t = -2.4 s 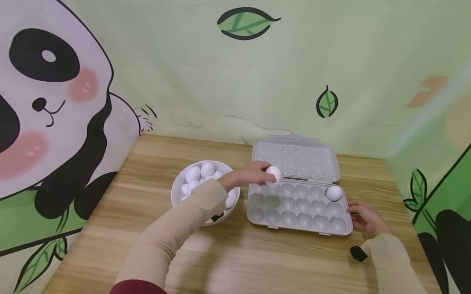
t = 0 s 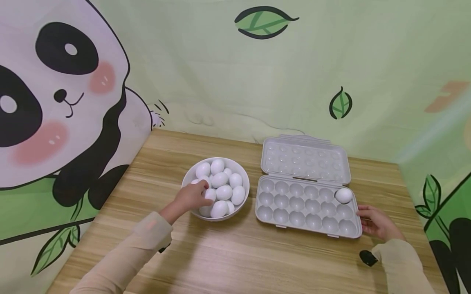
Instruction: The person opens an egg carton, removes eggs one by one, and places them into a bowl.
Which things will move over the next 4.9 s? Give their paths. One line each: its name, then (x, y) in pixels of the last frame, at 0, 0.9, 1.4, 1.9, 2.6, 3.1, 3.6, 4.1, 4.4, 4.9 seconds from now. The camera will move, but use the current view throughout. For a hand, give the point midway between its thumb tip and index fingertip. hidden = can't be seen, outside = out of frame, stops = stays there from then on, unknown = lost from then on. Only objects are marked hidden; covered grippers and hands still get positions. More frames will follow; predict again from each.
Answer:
white egg: (344, 195) (344, 195) (344, 195) (344, 195) (345, 196) (345, 197) (344, 198) (343, 198) (345, 197) (344, 180)
left hand: (210, 193) (254, 166) (305, 174) (325, 185) (336, 192) (336, 194) (334, 194) (334, 194) (335, 192) (335, 178)

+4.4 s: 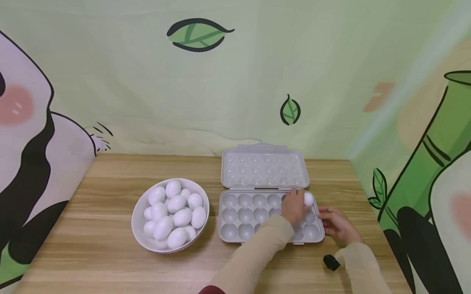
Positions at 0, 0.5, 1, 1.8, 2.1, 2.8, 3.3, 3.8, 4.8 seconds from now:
white egg: (307, 199) (303, 184) (274, 160) (198, 174) (193, 183) (193, 187) stops
left hand: (298, 196) (294, 183) (268, 162) (197, 176) (190, 182) (189, 185) (190, 185) (190, 185) (150, 179)

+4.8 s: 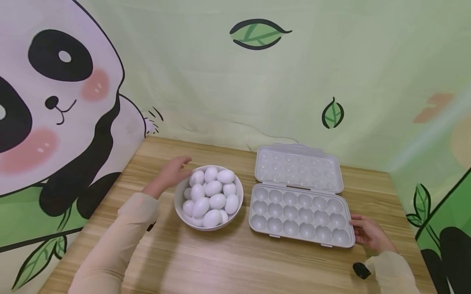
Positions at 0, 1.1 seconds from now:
left hand: (192, 164) (164, 172)

